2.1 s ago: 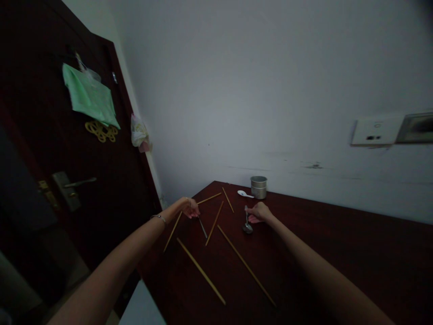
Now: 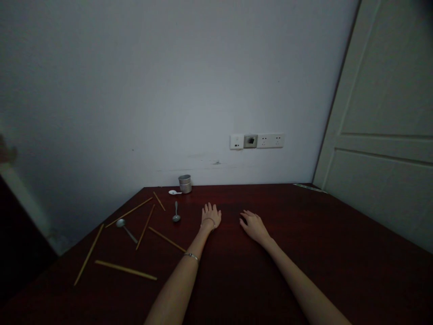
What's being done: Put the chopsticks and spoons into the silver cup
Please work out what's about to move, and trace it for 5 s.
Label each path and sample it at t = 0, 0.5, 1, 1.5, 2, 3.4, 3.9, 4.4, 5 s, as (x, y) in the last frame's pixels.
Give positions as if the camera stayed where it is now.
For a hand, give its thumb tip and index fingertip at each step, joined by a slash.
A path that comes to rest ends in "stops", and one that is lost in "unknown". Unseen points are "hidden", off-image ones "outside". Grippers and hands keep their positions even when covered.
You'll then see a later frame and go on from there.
light wooden chopstick: (89, 255) (89, 255) (89, 255) (89, 255) hidden (81, 256) (155, 198) (219, 210) (224, 215)
light wooden chopstick: (126, 270) (126, 270) (126, 270) (126, 270) (126, 270) (126, 263) (200, 213) (230, 214) (227, 219)
left hand: (220, 211)/(214, 206) (220, 211)/(215, 206) (220, 212)/(215, 206) (213, 207)/(213, 203) (163, 189)/(166, 188) (101, 225)/(97, 228) (159, 183)/(161, 184) (219, 192)/(218, 193) (222, 197)/(221, 197)
right hand: (241, 219)/(240, 214) (241, 220)/(240, 215) (240, 220)/(240, 216) (219, 205)/(219, 205) (183, 221)/(179, 221) (135, 263)/(134, 264) (200, 206)/(198, 206) (230, 208)/(228, 208) (226, 214)/(225, 214)

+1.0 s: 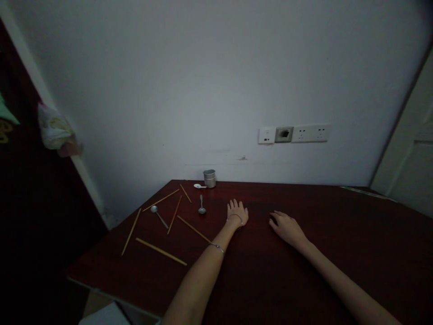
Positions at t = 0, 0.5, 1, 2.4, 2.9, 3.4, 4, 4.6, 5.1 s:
light wooden chopstick: (131, 232) (131, 232) hidden (126, 231) (185, 188) (249, 206) (253, 212) (254, 213) (250, 216)
light wooden chopstick: (161, 252) (161, 252) (161, 252) (161, 244) (229, 207) (261, 211) (257, 217) (258, 218) (254, 222)
left hand: (247, 209)/(240, 203) (239, 203)/(238, 199) (190, 181)/(193, 180) (139, 208)/(136, 210) (187, 175)/(188, 176) (247, 188)/(245, 188) (249, 193)/(248, 194) (252, 196)/(251, 196) (252, 199)/(249, 199)
right hand: (271, 220)/(270, 216) (247, 201)/(247, 201) (210, 213)/(206, 213) (168, 245)/(166, 246) (227, 200)/(225, 200) (260, 206)/(257, 206) (255, 211)/(253, 212) (255, 213)/(254, 213) (251, 216)/(251, 219)

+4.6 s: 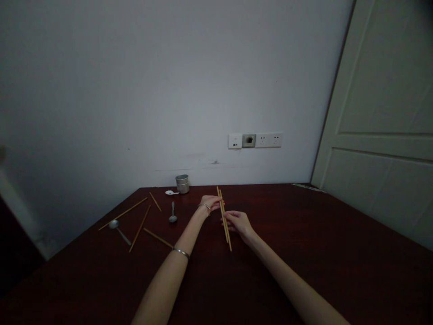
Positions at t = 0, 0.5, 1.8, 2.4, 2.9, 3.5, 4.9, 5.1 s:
light wooden chopstick: (223, 215) (219, 218) (215, 230) stops
light wooden chopstick: (226, 219) (223, 224) (217, 236) stops
left hand: (223, 198)/(221, 198) (222, 201)/(220, 202) (217, 216)/(214, 216) (216, 217)/(214, 217) (214, 202)/(212, 206) (157, 201)/(155, 201) (148, 218)/(146, 217) (149, 210)/(146, 211)
right hand: (225, 215)/(224, 215) (221, 218)/(222, 221) (214, 226)/(215, 220) (214, 226)/(216, 222) (213, 216)/(214, 219) (174, 234)/(171, 234) (167, 243)/(166, 241) (171, 238)/(171, 236)

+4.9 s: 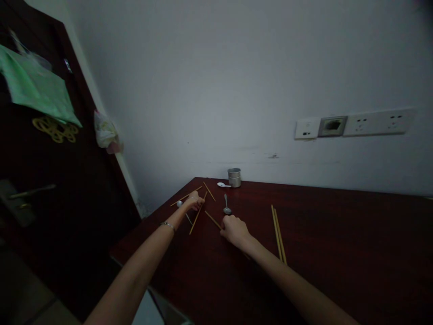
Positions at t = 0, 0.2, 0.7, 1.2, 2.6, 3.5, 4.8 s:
brown wooden chopstick: (198, 213) (199, 208) (238, 197) (281, 217) (279, 226) (280, 228) (285, 236)
brown wooden chopstick: (227, 233) (230, 230) (271, 207) (291, 221) (285, 227) (283, 228) (288, 236)
left hand: (205, 203)/(203, 202) (206, 196)/(203, 197) (243, 183)/(242, 185) (283, 199)/(279, 198) (284, 207)/(282, 208) (284, 207)/(281, 210) (263, 200)/(265, 205)
right hand: (225, 232)/(223, 229) (228, 228)/(228, 226) (269, 203)/(266, 204) (289, 214)/(288, 211) (282, 222)/(283, 220) (279, 220)/(285, 219) (285, 232)/(288, 223)

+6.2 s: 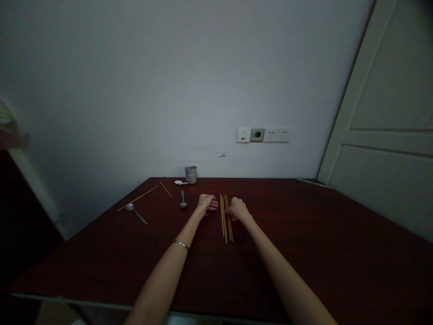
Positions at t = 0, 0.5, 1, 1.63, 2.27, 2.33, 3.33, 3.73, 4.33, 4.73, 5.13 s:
wooden chopstick: (138, 198) (138, 198) (138, 198) (138, 198) (138, 198) (139, 198) (139, 193) (152, 179) (208, 182) (220, 188) (220, 191)
wooden chopstick: (166, 190) (166, 190) (166, 190) (166, 190) (166, 190) (166, 190) (166, 186) (179, 175) (215, 182) (223, 190) (222, 193)
left hand: (215, 197)/(216, 199) (215, 198)/(217, 200) (214, 198)/(216, 199) (211, 191)/(213, 192) (149, 191)/(148, 190) (145, 193)/(144, 192) (141, 194)/(140, 195) (155, 177)/(153, 179) (208, 178)/(209, 180) (221, 185)/(221, 185) (222, 188)/(222, 188)
right hand: (228, 212)/(230, 208) (228, 213)/(229, 208) (227, 209)/(230, 206) (225, 200)/(227, 199) (174, 187)/(174, 186) (172, 188)/(171, 186) (167, 189)/(167, 187) (180, 177)/(180, 180) (215, 184)/(213, 186) (222, 193)/(220, 194) (221, 195)/(220, 196)

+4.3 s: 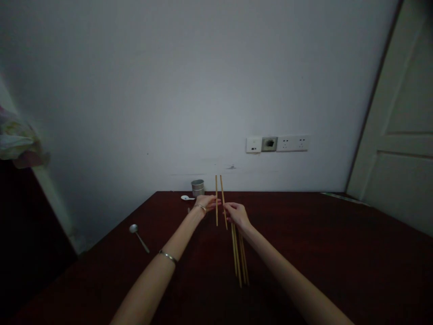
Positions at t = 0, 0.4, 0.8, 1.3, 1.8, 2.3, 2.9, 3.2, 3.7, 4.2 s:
wooden chopstick: (216, 200) (230, 208) (230, 211) (235, 212) (245, 219) (248, 222) (249, 233) (247, 238) stops
wooden chopstick: (224, 202) (233, 211) (233, 214) (238, 216) (248, 225) (251, 228) (253, 241) (251, 245) stops
left hand: (217, 196)/(217, 198) (232, 204)/(231, 205) (232, 207)/(232, 207) (239, 207)/(237, 207) (249, 215)/(248, 216) (252, 216)/(250, 217) (234, 206)/(233, 208) (225, 208)/(224, 209) (223, 211)/(222, 212) (221, 214)/(221, 214)
right hand: (224, 204)/(222, 206) (232, 215)/(231, 216) (231, 218)/(231, 218) (242, 203)/(242, 205) (243, 205)/(247, 206) (247, 208)/(248, 206) (247, 219)/(249, 219) (245, 226)/(248, 221) stops

